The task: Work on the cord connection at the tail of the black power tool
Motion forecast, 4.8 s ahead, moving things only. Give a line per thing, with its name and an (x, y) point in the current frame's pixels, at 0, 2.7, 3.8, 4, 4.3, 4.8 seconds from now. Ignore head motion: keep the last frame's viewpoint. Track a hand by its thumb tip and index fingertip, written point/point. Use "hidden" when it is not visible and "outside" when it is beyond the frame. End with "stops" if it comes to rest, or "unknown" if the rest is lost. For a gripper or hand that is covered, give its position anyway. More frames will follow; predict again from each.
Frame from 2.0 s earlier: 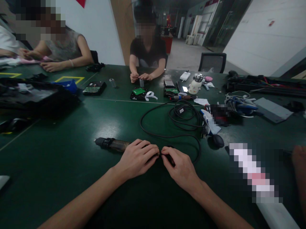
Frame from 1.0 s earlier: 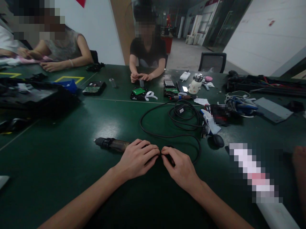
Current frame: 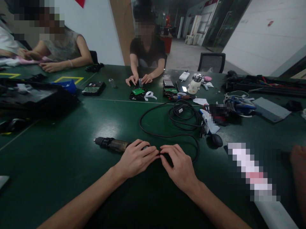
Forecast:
black electric screwdriver: (125, 146) (106, 143) (117, 144) (121, 148) (122, 147) (128, 148)
left hand: (156, 155)/(158, 152) (142, 147)/(144, 140) (142, 153)/(148, 146) (149, 155)/(154, 147) (154, 153)/(156, 148) (161, 152)/(160, 149)
right hand: (163, 156)/(161, 153) (221, 129)/(210, 136) (163, 163)/(160, 161) (170, 156)/(168, 157) (169, 146)/(168, 145) (168, 154)/(166, 152)

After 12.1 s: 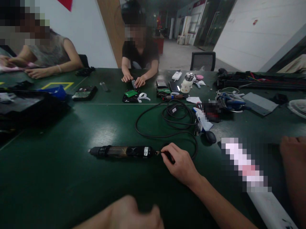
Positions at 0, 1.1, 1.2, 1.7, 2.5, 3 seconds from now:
left hand: (153, 207)/(162, 209) (156, 157)/(158, 151) stops

